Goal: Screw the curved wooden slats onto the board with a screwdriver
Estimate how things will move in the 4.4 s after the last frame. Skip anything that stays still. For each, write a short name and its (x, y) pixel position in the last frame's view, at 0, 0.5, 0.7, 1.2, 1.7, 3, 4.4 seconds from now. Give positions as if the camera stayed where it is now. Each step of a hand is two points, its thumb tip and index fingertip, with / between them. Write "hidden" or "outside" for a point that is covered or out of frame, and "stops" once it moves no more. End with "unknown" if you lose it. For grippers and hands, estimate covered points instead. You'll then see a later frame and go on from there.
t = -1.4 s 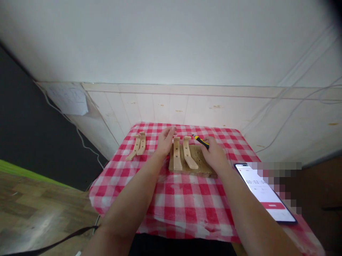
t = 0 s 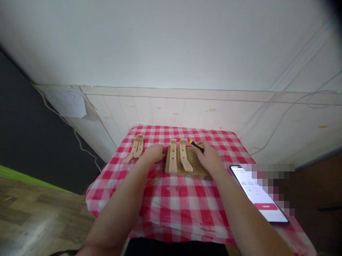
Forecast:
yellow and black screwdriver: (196, 145) (195, 146) (195, 146) (195, 146) (195, 146) (195, 146) (184, 142)
small dark screw: hidden (162, 146) (161, 135) (173, 134) (180, 145) (185, 154) (185, 154)
left hand: (164, 154)/(163, 156) (161, 147)/(162, 148) (162, 137)/(163, 137) (172, 138)/(175, 134) (182, 148)/(181, 147) (184, 156)/(187, 155) (184, 155)/(186, 156)
right hand: (196, 148)/(197, 144) (196, 149)/(196, 145) (196, 149)/(196, 145) (196, 148)/(196, 145) (196, 148)/(196, 145) (196, 149)/(195, 145) (177, 135)/(185, 136)

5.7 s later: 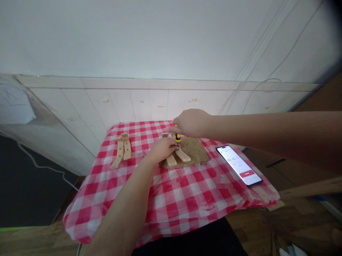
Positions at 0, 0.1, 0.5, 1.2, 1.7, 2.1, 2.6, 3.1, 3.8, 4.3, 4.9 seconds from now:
right hand: (172, 132)/(179, 129) (172, 133)/(170, 131) (175, 129)/(173, 128) (175, 126)/(178, 125) (177, 136)/(178, 133) (178, 135)/(184, 134) (177, 132)/(183, 130) (175, 121)/(179, 121) (177, 132)/(180, 129) unknown

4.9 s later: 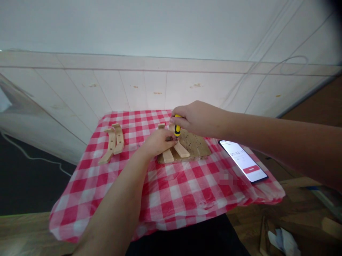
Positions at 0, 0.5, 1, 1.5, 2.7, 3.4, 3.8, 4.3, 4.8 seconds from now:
right hand: (173, 119)/(175, 121) (179, 118)/(179, 121) (181, 121)/(176, 117) (178, 115)/(182, 116) (179, 121)/(182, 122) (175, 120)/(172, 118) (175, 121)/(174, 119) (178, 121)/(181, 120) (174, 120)/(184, 120)

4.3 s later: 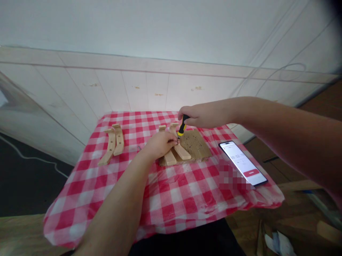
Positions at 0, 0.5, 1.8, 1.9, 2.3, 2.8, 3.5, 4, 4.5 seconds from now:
yellow and black screwdriver: (183, 126) (184, 129) (180, 130) (184, 130) (184, 131) (177, 131) (179, 130) (176, 166) (177, 172)
right hand: (180, 123)/(183, 122) (176, 121)/(186, 122) (171, 122)/(175, 120) (173, 117)/(185, 119) (177, 118)/(184, 116) (172, 126)/(176, 122) (174, 120)/(185, 120) (177, 142)/(166, 137) (176, 180)/(173, 157)

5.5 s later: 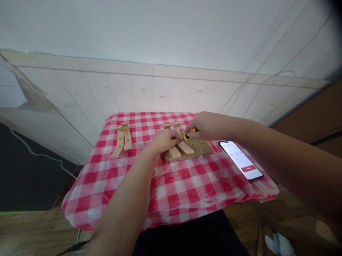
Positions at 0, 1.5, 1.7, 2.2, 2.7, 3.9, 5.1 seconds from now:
yellow and black screwdriver: (190, 133) (182, 128) (184, 131) (181, 128) (182, 127) (180, 132) (187, 129)
right hand: (190, 135)/(187, 137) (176, 118)/(184, 117) (178, 127)/(179, 126) (174, 118)/(184, 118) (174, 126)/(178, 123) (178, 128)/(180, 124) (182, 127)/(184, 126)

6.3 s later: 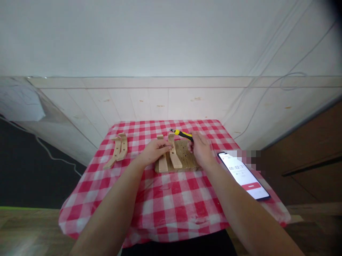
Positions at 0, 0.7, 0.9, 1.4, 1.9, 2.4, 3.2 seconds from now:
yellow and black screwdriver: (183, 134) (184, 141) (183, 141) (183, 142) (181, 145) (181, 146) (182, 142)
left hand: (172, 148)/(172, 151) (168, 145)/(170, 141) (167, 144)/(169, 142) (168, 145)/(170, 143) (168, 148)/(169, 148) (166, 143)/(167, 142) (165, 142)/(167, 141)
right hand: (193, 132)/(189, 139) (195, 136)/(193, 143) (195, 136)/(192, 143) (195, 136)/(193, 144) stops

